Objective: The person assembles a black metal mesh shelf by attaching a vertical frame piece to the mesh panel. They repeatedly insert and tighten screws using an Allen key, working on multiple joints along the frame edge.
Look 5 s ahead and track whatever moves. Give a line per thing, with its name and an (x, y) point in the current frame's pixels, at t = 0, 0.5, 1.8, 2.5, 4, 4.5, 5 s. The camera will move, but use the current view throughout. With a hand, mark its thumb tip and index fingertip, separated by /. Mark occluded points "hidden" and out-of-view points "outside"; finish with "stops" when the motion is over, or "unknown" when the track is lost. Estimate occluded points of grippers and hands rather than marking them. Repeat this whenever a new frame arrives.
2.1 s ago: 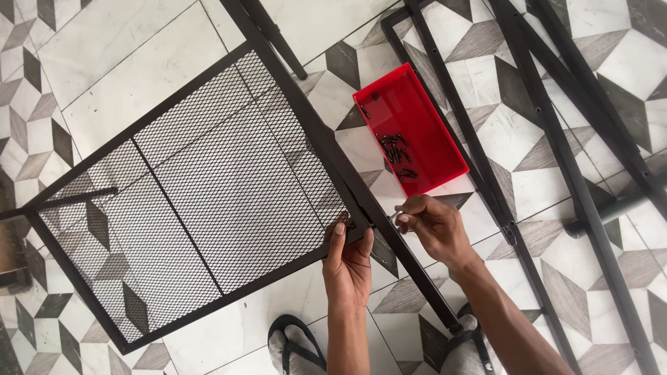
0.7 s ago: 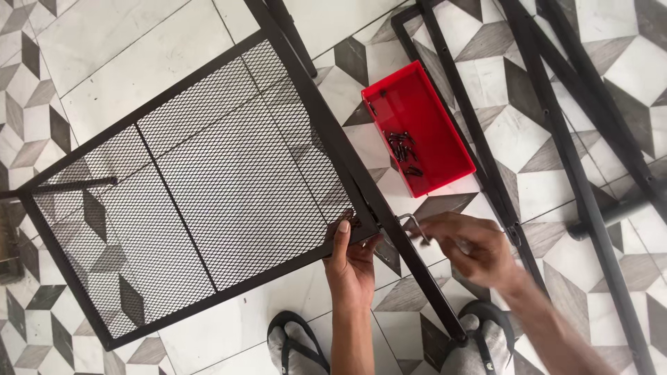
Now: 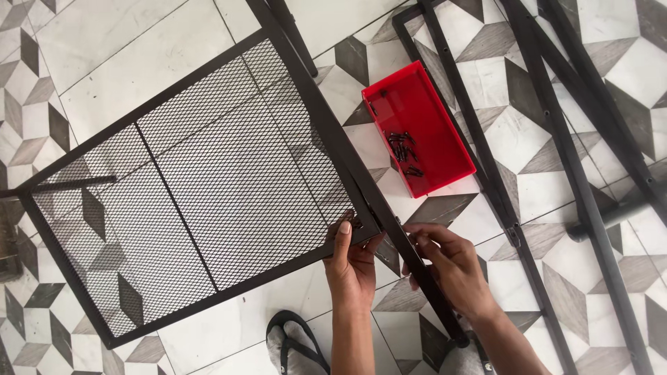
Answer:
long black metal frame post: (350, 167) (353, 166) (216, 81) (374, 290) (338, 289) (363, 286) (371, 284)
left hand: (344, 224)/(351, 216) (344, 226)/(352, 215) (329, 209)/(340, 201) (326, 212)/(343, 197) (328, 216)/(346, 203) (334, 218)/(359, 195) (338, 219)/(358, 201)
right hand: (425, 236)/(407, 230) (404, 247)/(394, 250) (378, 222)/(378, 197) (375, 208)/(368, 191) (376, 216)/(363, 198) (379, 219)/(366, 202) (381, 225)/(366, 200)

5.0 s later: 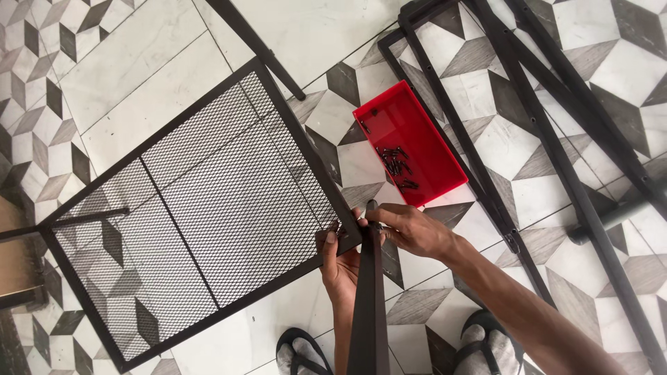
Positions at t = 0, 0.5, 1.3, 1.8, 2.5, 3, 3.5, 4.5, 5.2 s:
long black metal frame post: (369, 297) (382, 302) (372, 290) (381, 284) (380, 287) (379, 289) (381, 288) (380, 292) (376, 295)
left hand: (332, 234)/(351, 216) (335, 233)/(352, 215) (333, 235)/(357, 219) (335, 237)/(362, 217) (336, 241)/(355, 225) (334, 239)/(353, 226) (336, 243)/(359, 223) (330, 253)/(357, 228) (361, 243)/(378, 233)
right hand: (377, 237)/(360, 214) (380, 235)/(371, 218) (425, 222)/(407, 218) (401, 238)/(394, 231) (398, 239)/(394, 230) (394, 236)/(389, 237) (414, 261)/(399, 249) (390, 232)/(387, 229) (383, 236)/(381, 236)

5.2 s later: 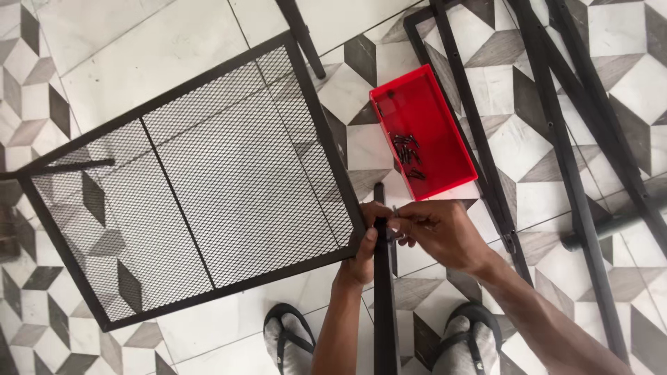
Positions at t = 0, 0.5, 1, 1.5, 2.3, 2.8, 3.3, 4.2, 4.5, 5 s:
black metal mesh shelf panel: (200, 185) (193, 186) (193, 182) (195, 184) (194, 178) (192, 180) (194, 176) (197, 174) (196, 173) (200, 180)
long black metal frame post: (384, 286) (360, 292) (360, 292) (361, 289) (361, 290) (360, 292) (361, 288) (354, 290) (296, 310) (189, 105)
silver Allen key: (395, 218) (376, 251) (375, 252) (376, 257) (373, 243) (370, 241) (403, 227) (409, 222) stops
left hand: (373, 233)/(389, 222) (347, 245)/(367, 243) (343, 244)/(363, 241) (346, 243)/(358, 233) (346, 239)/(366, 229) (344, 237)/(356, 230) (346, 233)/(357, 226) (318, 234)/(341, 214) (314, 241)/(330, 214) (319, 246)/(343, 230)
right hand: (396, 227)/(393, 225) (370, 236)/(369, 213) (369, 234)/(367, 224) (379, 266)/(383, 266) (372, 238)/(374, 238) (377, 245)/(369, 239) (408, 227)/(402, 215) (363, 265)/(358, 240) (360, 261)/(358, 237) (353, 257)/(352, 230)

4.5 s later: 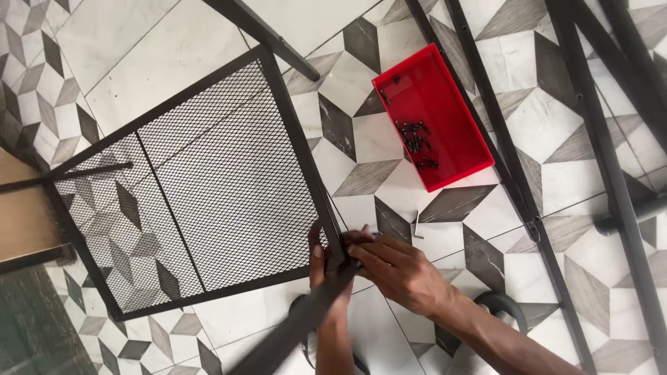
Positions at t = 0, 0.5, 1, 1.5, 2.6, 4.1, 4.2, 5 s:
black metal mesh shelf panel: (193, 191) (201, 195) (200, 202) (210, 202) (212, 203) (181, 220) (179, 218) (172, 202)
long black metal frame post: (297, 323) (180, 124) (124, 219) (106, 119) (262, 63) (241, 15) (244, 15) (306, 84)
left hand: (315, 250)/(331, 222) (323, 253)/(348, 235) (322, 245)/(346, 229) (322, 230)/(347, 218) (330, 229)/(350, 212) (322, 219)/(345, 202) (321, 218)/(344, 203) (319, 217)/(348, 191)
right hand: (362, 272)/(357, 248) (355, 267)/(353, 239) (357, 262)/(352, 236) (360, 241)/(352, 221) (350, 215)/(356, 202) (339, 215)/(346, 208) (338, 218)/(344, 209) (425, 231)/(415, 215)

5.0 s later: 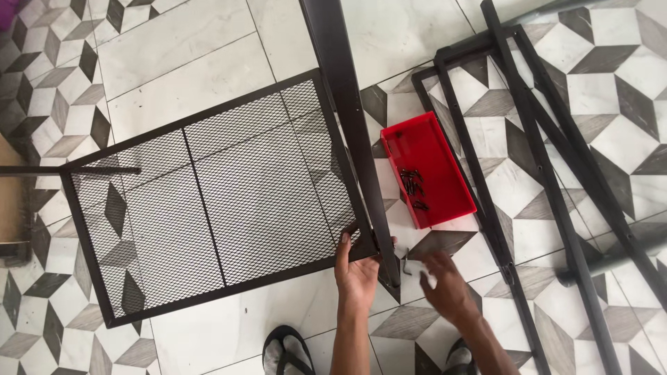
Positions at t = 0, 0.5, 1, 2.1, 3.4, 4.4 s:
long black metal frame post: (354, 130) (360, 145) (365, 144) (376, 152) (378, 154) (375, 157)
silver Allen key: (404, 265) (414, 265) (433, 266) (413, 252) (414, 247) (408, 249)
right hand: (420, 274)/(412, 257) (420, 266)/(418, 257) (430, 258)/(424, 254) (421, 259)/(412, 250) (427, 264)/(420, 248) (419, 254)/(410, 249)

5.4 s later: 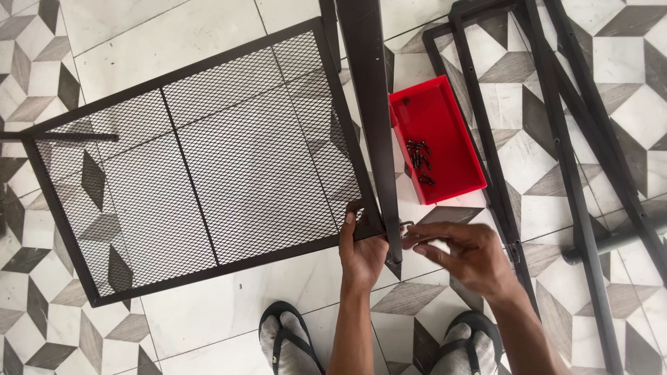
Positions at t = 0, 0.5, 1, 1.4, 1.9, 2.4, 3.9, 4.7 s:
black metal mesh shelf panel: (204, 167) (202, 167) (201, 168) (200, 173) (203, 170) (204, 170) (199, 165) (189, 163)
long black metal frame post: (375, 125) (365, 124) (361, 142) (362, 158) (365, 157) (367, 160) (368, 172) (363, 174)
left hand: (348, 211)/(377, 200) (345, 215)/(377, 202) (347, 218)/(374, 209) (347, 215)/(376, 204) (359, 214)/(353, 197) (360, 214)/(349, 194) (351, 216)/(341, 195) (342, 220)/(353, 203)
right hand: (421, 248)/(412, 233) (402, 199)/(397, 197) (411, 238)/(406, 235) (411, 240)/(411, 240) (417, 242)/(411, 233) (421, 239)/(422, 239) (405, 235)/(400, 230) (403, 230)/(409, 247)

